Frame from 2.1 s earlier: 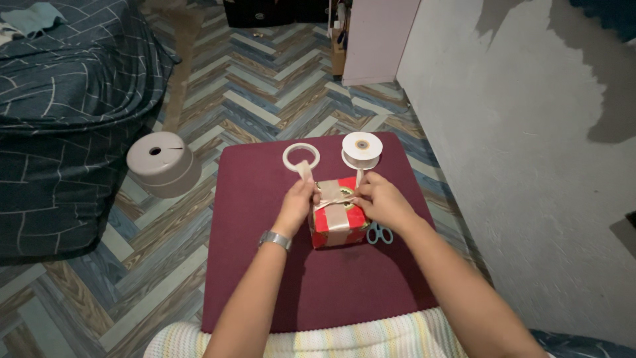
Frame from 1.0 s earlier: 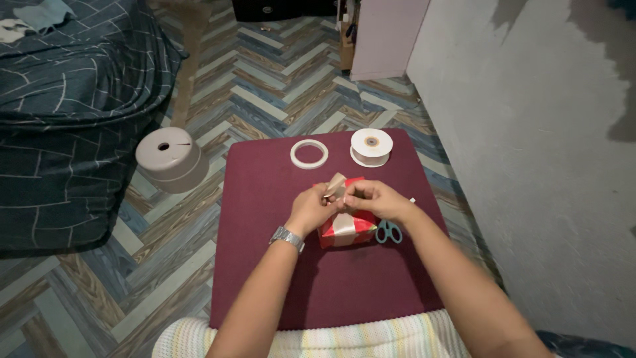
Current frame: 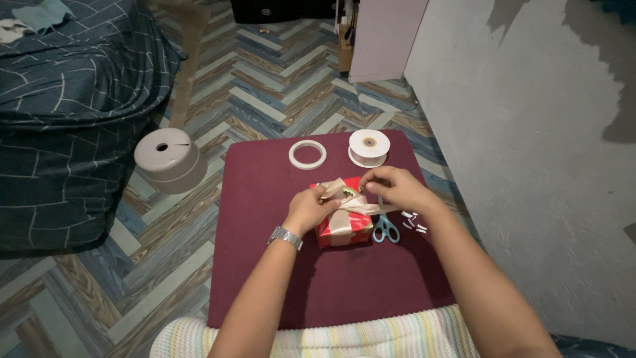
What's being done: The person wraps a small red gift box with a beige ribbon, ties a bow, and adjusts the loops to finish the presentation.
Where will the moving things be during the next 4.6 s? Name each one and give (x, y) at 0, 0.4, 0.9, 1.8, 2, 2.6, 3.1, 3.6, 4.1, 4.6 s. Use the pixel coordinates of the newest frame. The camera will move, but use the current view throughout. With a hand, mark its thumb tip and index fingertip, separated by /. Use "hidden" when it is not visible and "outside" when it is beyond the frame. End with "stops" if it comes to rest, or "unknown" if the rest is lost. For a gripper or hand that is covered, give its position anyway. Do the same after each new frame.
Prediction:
left hand: (339, 203)/(329, 197) (341, 203)/(329, 197) (341, 202)/(330, 195) (333, 200)/(338, 191) (338, 203)/(340, 193) (330, 193)/(335, 185) (316, 191)/(323, 194) (303, 193)/(310, 191) (335, 187)/(338, 180) (317, 180)/(318, 175)
right hand: (367, 188)/(363, 185) (361, 220)/(365, 206) (357, 215)/(360, 206) (344, 197)/(340, 190) (340, 193)/(342, 186) (341, 201)/(346, 182) (343, 203)/(341, 186) (347, 213)/(344, 199) (343, 210)/(342, 189) (342, 209)/(337, 198)

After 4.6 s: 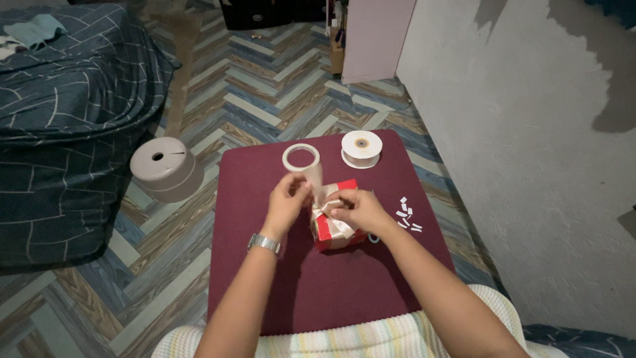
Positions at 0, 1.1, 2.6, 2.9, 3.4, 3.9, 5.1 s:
beige satin ribbon: (325, 208) (325, 209) (325, 209) (326, 210) (331, 210) (332, 211) (340, 213)
left hand: (306, 186)/(307, 181) (311, 203)/(311, 198) (302, 207)/(298, 204) (314, 194)/(299, 199) (309, 206)/(302, 199) (316, 196)/(311, 194) (323, 197)/(325, 185)
right hand: (331, 214)/(327, 202) (333, 216)/(327, 207) (334, 215)/(333, 203) (333, 216)/(333, 204) (344, 218)/(340, 206) (342, 212)/(341, 198) (356, 218)/(356, 204)

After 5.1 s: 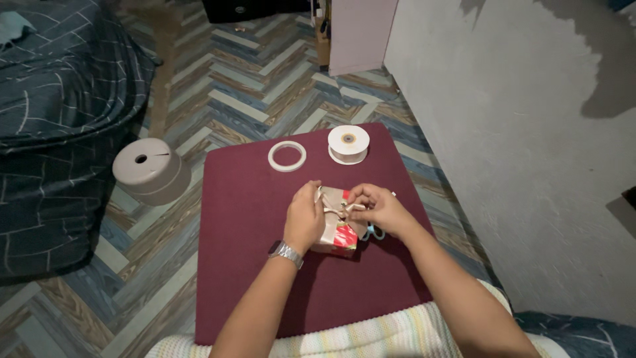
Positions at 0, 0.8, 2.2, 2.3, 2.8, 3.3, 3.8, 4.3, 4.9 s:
left hand: (317, 197)/(318, 184) (309, 203)/(310, 199) (323, 217)/(313, 216) (328, 218)/(323, 213) (327, 218)/(329, 209) (334, 222)/(340, 211) (337, 216)/(340, 209) (341, 213)/(340, 201) (331, 209)/(327, 193)
right hand: (351, 217)/(350, 202) (343, 218)/(340, 207) (345, 215)/(343, 199) (345, 214)/(343, 198) (341, 213)/(339, 204) (338, 213)/(338, 199) (340, 214)/(343, 194) (338, 214)/(350, 199) (338, 219)/(337, 209)

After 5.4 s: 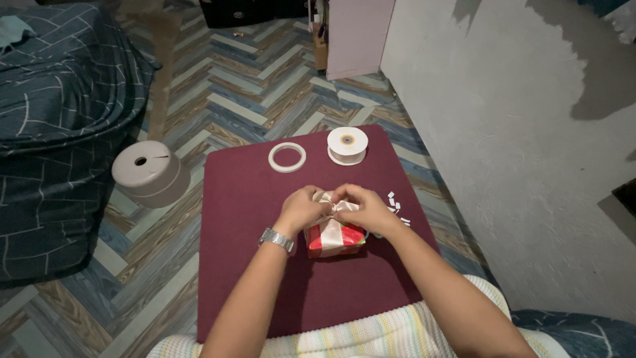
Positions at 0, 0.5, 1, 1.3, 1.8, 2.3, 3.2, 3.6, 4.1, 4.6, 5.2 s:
left hand: (331, 208)/(323, 199) (332, 214)/(325, 196) (329, 213)/(310, 195) (330, 215)/(321, 208) (328, 212)/(331, 203) (326, 212)/(326, 208) (328, 210)/(324, 209) (317, 214)/(315, 211) (318, 215)/(311, 210) (317, 209)/(310, 210) (322, 209)/(312, 209)
right hand: (337, 216)/(333, 202) (336, 214)/(332, 206) (335, 215)/(334, 209) (335, 215)/(336, 210) (335, 217)/(332, 214) (338, 210)/(343, 203) (334, 218)/(337, 214) (340, 222)/(341, 215) (341, 230)/(347, 217) (338, 221)/(343, 218) (335, 223)/(344, 221)

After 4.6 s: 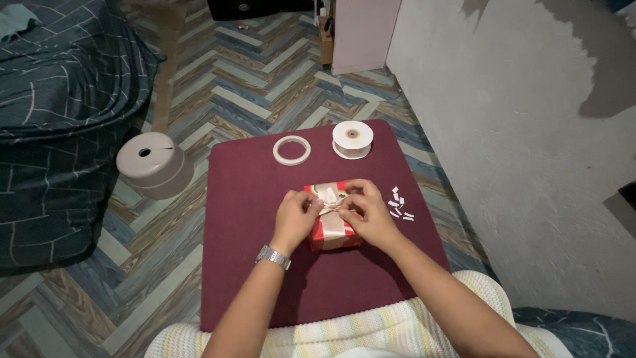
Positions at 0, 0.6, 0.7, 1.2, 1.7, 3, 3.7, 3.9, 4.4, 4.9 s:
left hand: (321, 203)/(313, 204) (325, 203)/(315, 203) (322, 202)/(313, 204) (320, 201)/(312, 203) (338, 218)/(337, 210) (332, 210)/(328, 208) (330, 212)/(326, 209) (329, 211)/(325, 210) (334, 216)/(327, 209) (316, 212)/(316, 208)
right hand: (341, 215)/(346, 212) (338, 217)/(347, 215) (339, 216)/(346, 215) (341, 223)/(345, 215) (346, 217)/(346, 211) (337, 215)/(338, 209) (341, 215)/(342, 211) (345, 213)/(347, 211) (356, 206)/(355, 202) (354, 206)/(355, 194)

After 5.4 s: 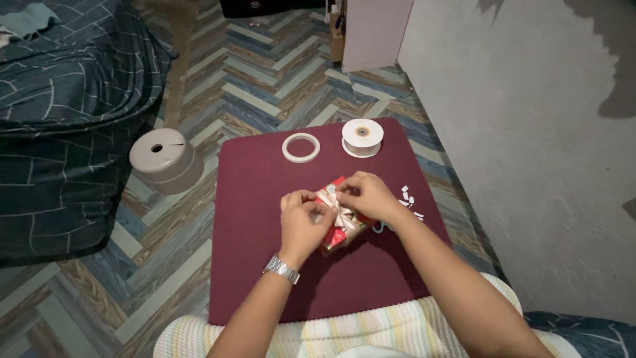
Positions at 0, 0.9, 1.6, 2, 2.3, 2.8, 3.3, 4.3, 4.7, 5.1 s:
small red gift box: (341, 214) (336, 217) (336, 218) (335, 218) (335, 218) (335, 219) (332, 219) (324, 218) stops
beige satin ribbon: (337, 207) (332, 210) (330, 210) (329, 210) (329, 212) (329, 211) (327, 209) (321, 212) stops
left hand: (333, 214)/(323, 214) (325, 214)/(316, 210) (320, 213)/(314, 214) (318, 213)/(316, 209) (319, 215)/(316, 208) (320, 213)/(317, 211) (318, 207)/(313, 206) (306, 214)/(305, 211) stops

